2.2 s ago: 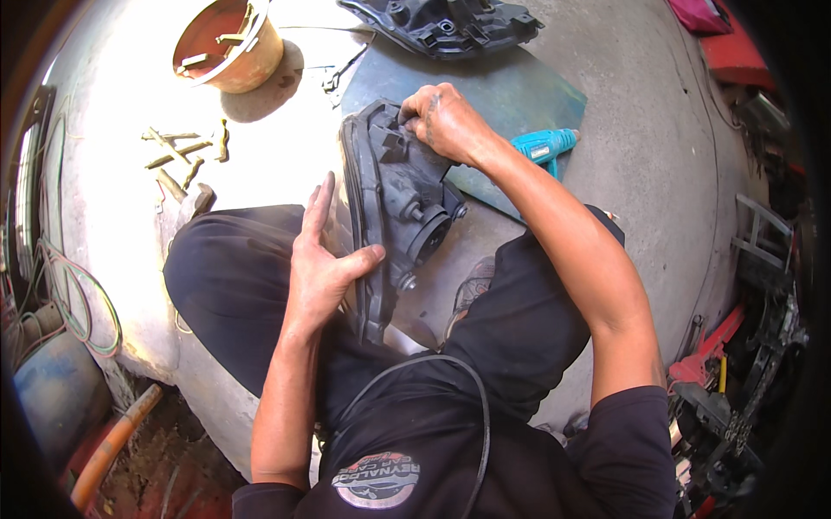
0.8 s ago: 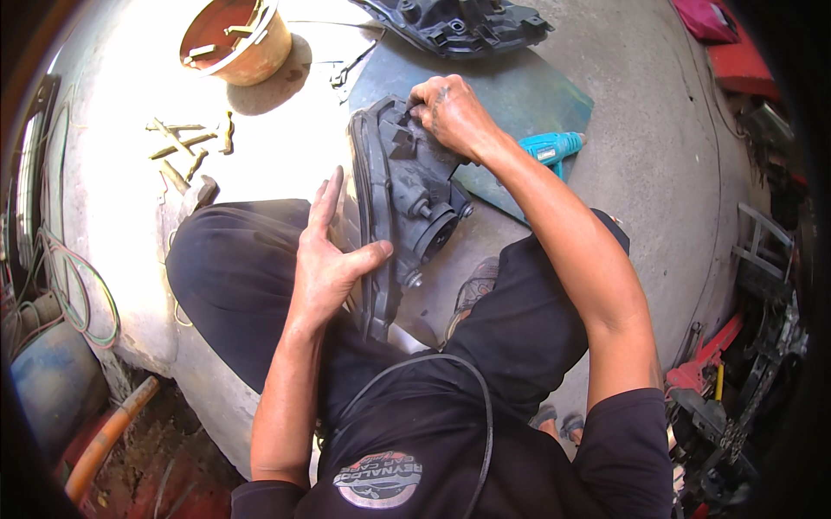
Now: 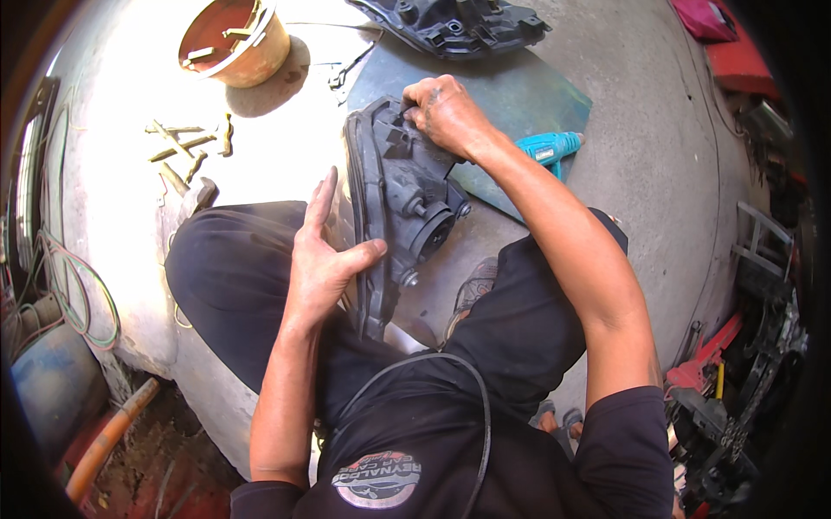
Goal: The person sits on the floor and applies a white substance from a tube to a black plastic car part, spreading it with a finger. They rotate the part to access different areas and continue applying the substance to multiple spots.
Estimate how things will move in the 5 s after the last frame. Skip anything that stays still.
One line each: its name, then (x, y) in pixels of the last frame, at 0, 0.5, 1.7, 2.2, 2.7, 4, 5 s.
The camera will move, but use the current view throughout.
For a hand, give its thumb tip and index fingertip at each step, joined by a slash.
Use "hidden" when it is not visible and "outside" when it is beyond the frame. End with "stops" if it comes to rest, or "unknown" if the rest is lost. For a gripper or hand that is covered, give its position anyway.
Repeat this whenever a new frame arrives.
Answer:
small white glue bottle: hidden hidden (567, 226) (539, 125) (430, 116) (421, 113) (422, 118)
right hand: (411, 113)/(410, 105) (412, 123)/(409, 117) (559, 223)/(568, 224) (540, 138)/(545, 113) (454, 115)/(439, 103) (445, 107)/(435, 98) (443, 114)/(437, 104)

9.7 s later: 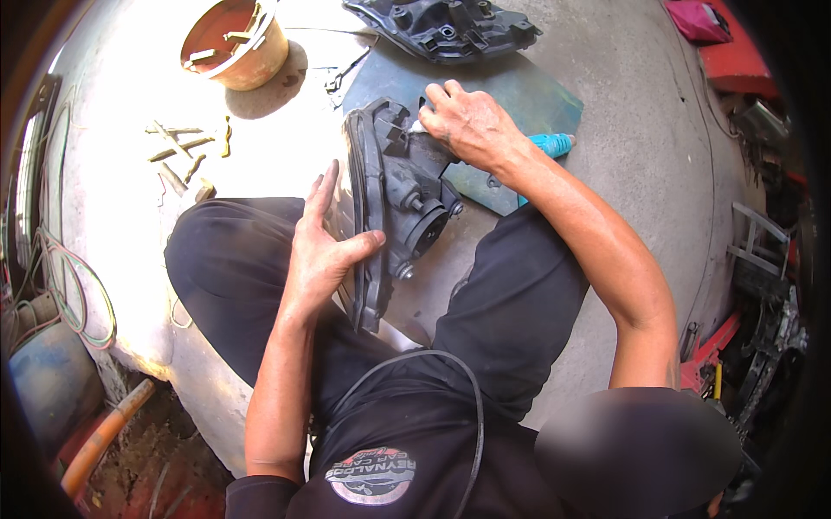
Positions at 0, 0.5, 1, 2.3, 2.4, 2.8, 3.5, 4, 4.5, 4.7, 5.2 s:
black plastic car headlight assembly: (396, 201) (396, 201) (395, 201) (388, 205) (388, 205) (389, 204) (392, 202) (408, 190) (379, 167) (387, 171) (388, 171)
small white glue bottle: (421, 126) (420, 126) (426, 126) (432, 135) (433, 136) (434, 139) (456, 131) (566, 198) (557, 210) stops
left hand: (370, 240)/(332, 168) (370, 240)/(331, 168) (371, 241)/(331, 168) (390, 241)/(348, 159) (391, 242)/(349, 160) unknown
right hand: (445, 125)/(437, 115) (445, 126)/(439, 120) (451, 124)/(445, 117) (456, 137)/(451, 126) (457, 138)/(452, 128) (457, 141)/(453, 131) (470, 143)/(471, 124) (556, 201)/(568, 200) (542, 245)/(549, 243) (561, 307)/(573, 302) (549, 310)/(555, 308)

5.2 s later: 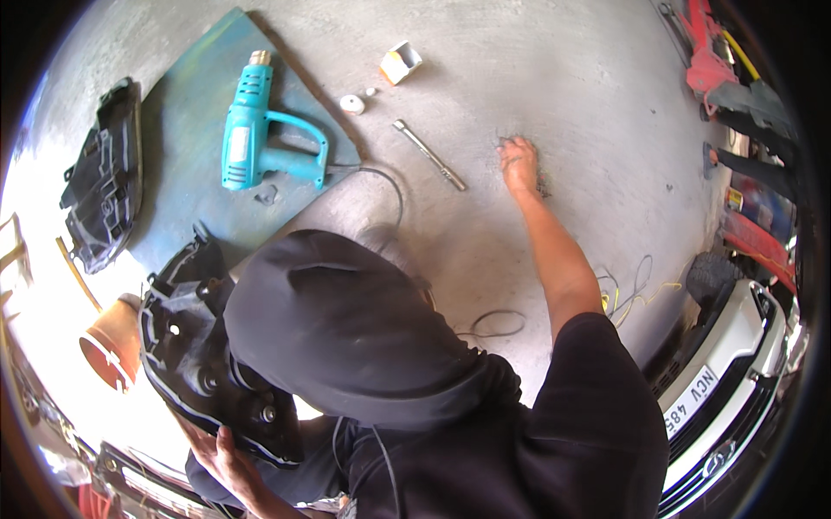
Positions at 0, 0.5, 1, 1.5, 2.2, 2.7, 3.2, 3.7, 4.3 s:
black plastic car headlight assembly: (201, 357) (210, 374) (213, 391) (210, 398) (232, 338) (220, 366) (220, 365) (231, 339) (209, 396)
left hand: (221, 428)/(175, 404) (224, 421)/(175, 393) (225, 414)/(171, 388) (221, 415)/(168, 387) unknown
right hand: (501, 149)/(505, 138) (487, 131)/(492, 126) (160, 321)/(154, 299) (175, 297)/(166, 287) (171, 293)/(165, 281) (172, 294)/(167, 286) (172, 290)/(169, 281) (172, 292)/(169, 285) (160, 295)/(156, 282)

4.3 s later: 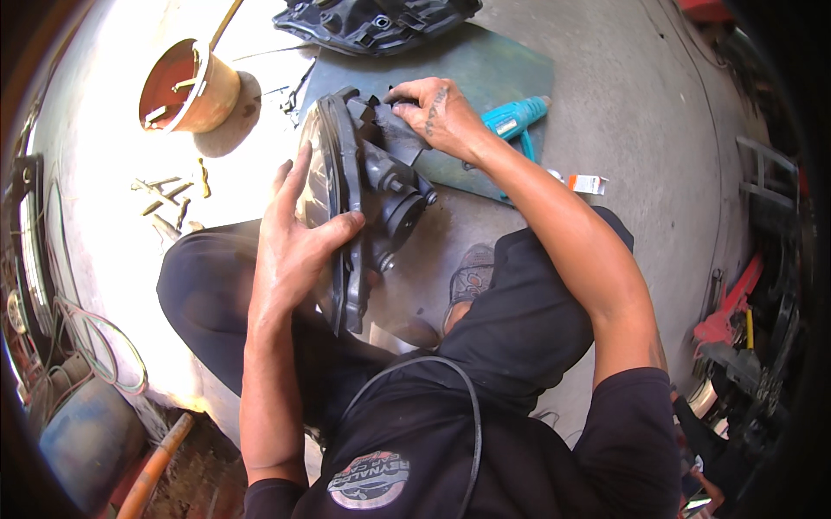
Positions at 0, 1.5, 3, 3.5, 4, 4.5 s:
black plastic car headlight assembly: (360, 201) (464, 157) (386, 216) (318, 202) (330, 240) (320, 245)
left hand: (356, 222)/(306, 147) (642, 189)/(574, 144) outside outside (217, 63)/(242, 36) (237, 253)/(265, 216)
right hand: (396, 108)/(393, 99) (430, 146)/(372, 118) (430, 199)/(381, 197) (384, 186)/(333, 190) (424, 200)/(376, 195) (408, 268)/(413, 231)

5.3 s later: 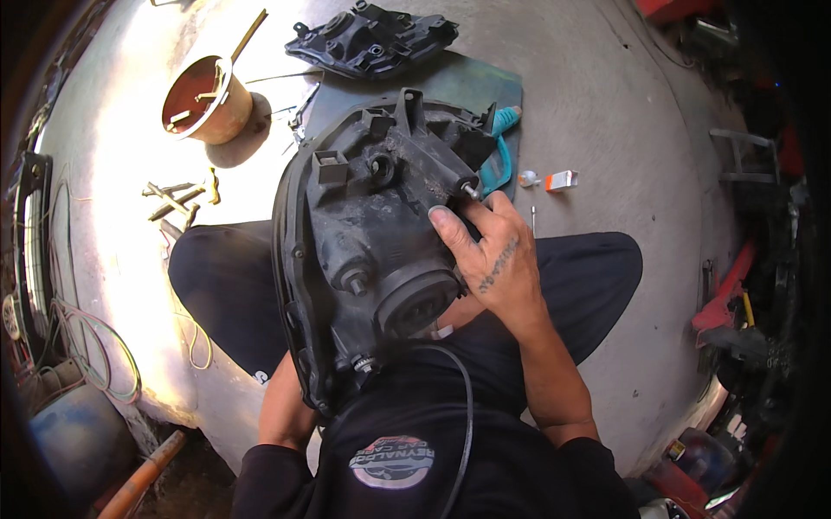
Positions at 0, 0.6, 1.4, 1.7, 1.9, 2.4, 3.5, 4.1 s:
left hand: (286, 238)/(312, 214) (277, 271)/(302, 246) (280, 253)/(306, 229) (282, 264)/(307, 240) (279, 290)/(306, 265) (289, 266)/(317, 242) (301, 224)/(330, 202) (298, 228)/(328, 208)
right hand: (435, 216)/(448, 207) (426, 250)/(447, 203) (419, 305)/(449, 223) (427, 312)/(455, 231) (430, 314)/(454, 233) (449, 287)/(466, 219) (385, 311)/(412, 228) (477, 251)/(499, 167)

